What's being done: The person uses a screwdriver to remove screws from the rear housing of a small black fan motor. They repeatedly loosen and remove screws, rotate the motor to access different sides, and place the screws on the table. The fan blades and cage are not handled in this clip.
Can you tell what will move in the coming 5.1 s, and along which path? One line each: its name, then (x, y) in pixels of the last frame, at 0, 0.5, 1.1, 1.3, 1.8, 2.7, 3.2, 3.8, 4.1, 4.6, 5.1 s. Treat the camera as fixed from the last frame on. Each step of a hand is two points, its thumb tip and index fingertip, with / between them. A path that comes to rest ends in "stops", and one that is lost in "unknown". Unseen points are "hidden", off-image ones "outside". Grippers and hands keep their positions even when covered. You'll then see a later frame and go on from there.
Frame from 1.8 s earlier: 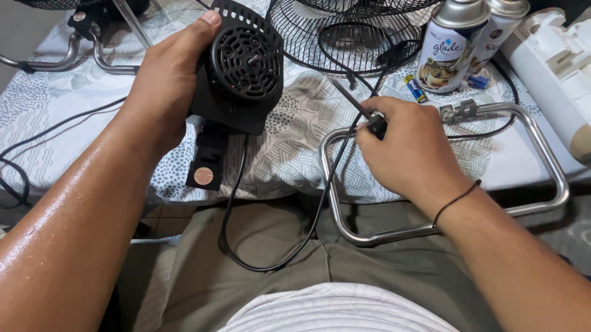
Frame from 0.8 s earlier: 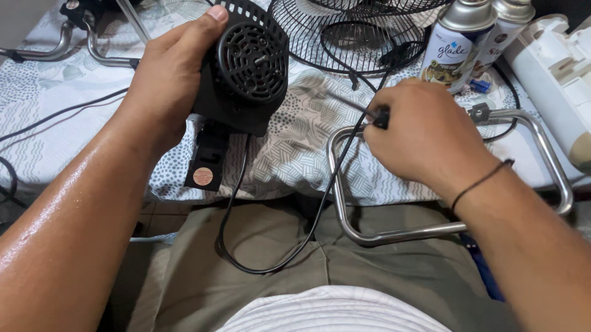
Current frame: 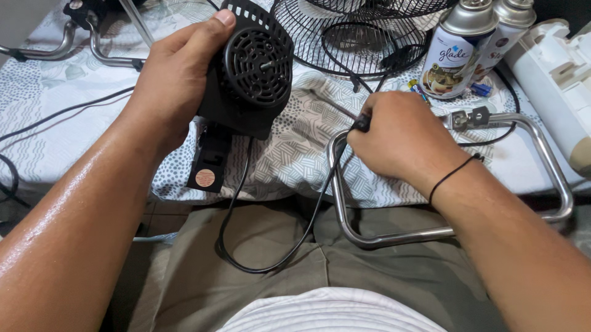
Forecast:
black fan motor: (245, 78) (245, 79) (253, 85) (254, 82) (257, 90) (258, 92) (260, 92) (269, 97) (271, 97) stops
black-handled screwdriver: (357, 120) (364, 118) (377, 90) (361, 79) (312, 72) (308, 71) (307, 95) (327, 84) (329, 80) (328, 107) (351, 86)
left hand: (223, 17)/(244, 38) (221, 16)/(243, 37) (234, 23)/(247, 37) (231, 22)/(247, 38) (248, 29)/(256, 48) (261, 41)/(246, 39) (270, 43)/(252, 41) (281, 51)/(261, 42) (282, 52)/(262, 42) (288, 55)/(266, 43) (286, 55)/(264, 44)
right hand: (361, 133)/(371, 126) (360, 132)/(374, 116) (345, 86)/(344, 92) (326, 88)/(320, 82) (273, 72)/(273, 72) (282, 77)/(290, 69) (285, 89)/(295, 82) (295, 88)/(301, 85) (304, 84)/(308, 79) (300, 99)/(306, 89) (307, 84)/(333, 60)

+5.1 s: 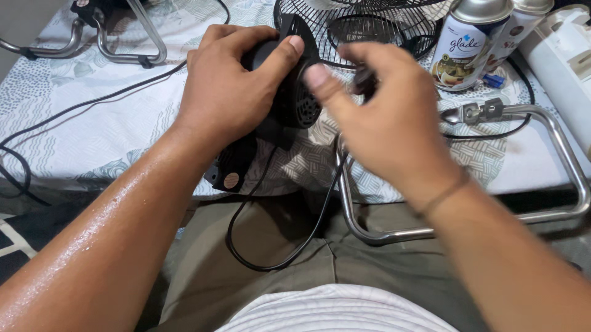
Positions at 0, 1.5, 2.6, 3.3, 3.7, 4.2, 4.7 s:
black fan motor: (282, 94) (294, 91) (296, 88) (291, 88) (292, 94) (291, 91) (285, 104)
black-handled screwdriver: (364, 78) (394, 144) (389, 135) (389, 133) (383, 141) (377, 148) (379, 142)
left hand: (295, 47)/(272, 37) (316, 113)/(292, 51) (312, 117)/(293, 48) (307, 119)/(290, 50) (301, 139)/(296, 55) (300, 119)/(299, 52) (272, 39)/(277, 35)
right hand: (318, 77)/(345, 52) (393, 160)/(396, 130) (381, 145)/(386, 138) (387, 152)/(398, 133) (380, 155)/(391, 144) (377, 164)/(383, 148) (375, 149)/(374, 146)

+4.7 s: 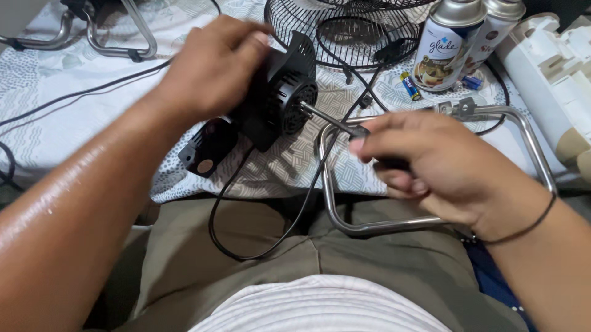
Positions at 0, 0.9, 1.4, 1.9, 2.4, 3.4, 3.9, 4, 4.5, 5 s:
black-handled screwdriver: (358, 134) (350, 148) (351, 146) (357, 132) (355, 136) (353, 143) (352, 141) (355, 139) (354, 143) (351, 145)
left hand: (260, 33)/(265, 31) (260, 37)/(257, 45) (262, 33)/(258, 42) stops
right hand: (354, 140)/(354, 138) (351, 131)/(354, 159) (352, 134)/(360, 165) (351, 145)/(366, 131) (358, 151)/(364, 135) (347, 133)/(345, 148) (354, 123)/(331, 153) (355, 147)/(355, 145) (355, 153)/(359, 145) (348, 154)/(352, 164)

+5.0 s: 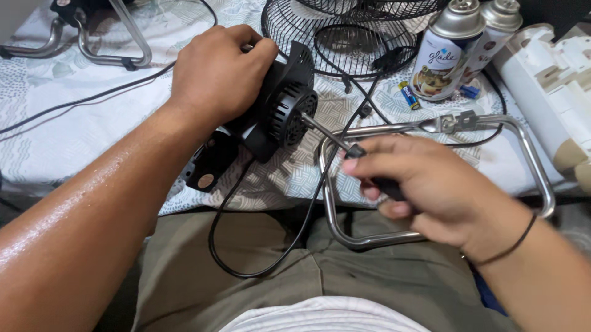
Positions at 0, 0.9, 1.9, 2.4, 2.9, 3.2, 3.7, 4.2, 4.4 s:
black-handled screwdriver: (356, 154) (360, 154) (363, 151) (356, 146) (447, 166) (467, 121) (472, 98) (447, 91) (452, 103)
chrome tube fan stand: (435, 181) (435, 181) (435, 181) (435, 181) (435, 181) (435, 181) (432, 161) (427, 146) (427, 148)
left hand: (267, 45)/(260, 48) (269, 46)/(260, 47) (271, 49)/(263, 50) (267, 46)/(260, 48) (298, 96)/(267, 54) (301, 102)/(271, 53) stops
right hand: (353, 163)/(357, 173) (362, 128)/(341, 161) (360, 129)/(345, 164) (353, 135)/(337, 140) (410, 180)/(425, 174) (432, 123)/(447, 119) (441, 92)/(453, 93) (421, 95)/(440, 84) (424, 103)/(447, 84)

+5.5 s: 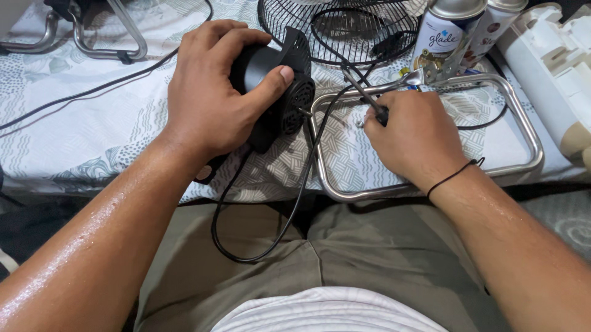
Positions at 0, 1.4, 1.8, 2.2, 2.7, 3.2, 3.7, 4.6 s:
black fan motor: (272, 92) (245, 70) (250, 73) (249, 73) (250, 71) (249, 73) (281, 88) (285, 88)
black-handled screwdriver: (379, 111) (311, 69) (311, 72) (316, 70) (305, 82) (313, 74) (376, 139) (379, 137)
left hand: (283, 75)/(263, 42) (221, 18)/(227, 24) (227, 20)/(224, 16) (224, 19)/(229, 19) (226, 19)/(232, 21) (227, 23)/(230, 20) (292, 58)/(271, 31) (297, 64)/(275, 31)
right hand: (368, 113)/(378, 110) (273, 71)/(274, 77) (275, 74)/(278, 79) (277, 68)/(278, 79) (274, 76)/(279, 83) (269, 74)/(285, 77) (383, 162)/(379, 126) (379, 155)/(378, 126)

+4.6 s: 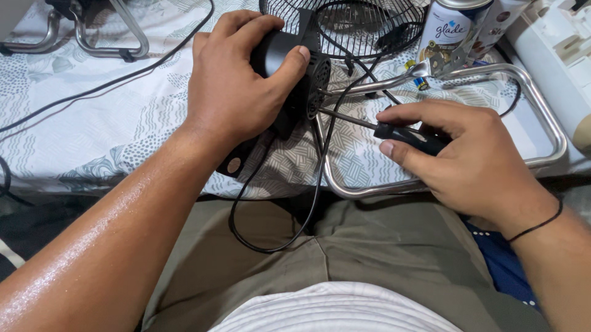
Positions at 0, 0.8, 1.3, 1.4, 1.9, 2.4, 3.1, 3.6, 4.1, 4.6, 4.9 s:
black-handled screwdriver: (384, 131) (378, 133) (369, 142) (368, 142) (367, 141) (365, 144) (364, 152) (364, 152) (360, 155) (360, 154) (361, 147)
left hand: (301, 59)/(278, 27) (298, 58)/(278, 26) (294, 64)/(281, 28) (294, 64)/(281, 28) (294, 64)/(281, 28) (292, 66)/(281, 31) stops
right hand: (384, 149)/(384, 120) (382, 152)/(388, 134) (368, 162)/(379, 149) (365, 158)/(381, 147) (377, 148)/(379, 154) (364, 162)/(373, 141) (356, 134)/(347, 166) (352, 137)/(342, 167) (356, 136)/(359, 164) (360, 141)/(354, 170) (361, 151)/(361, 167)

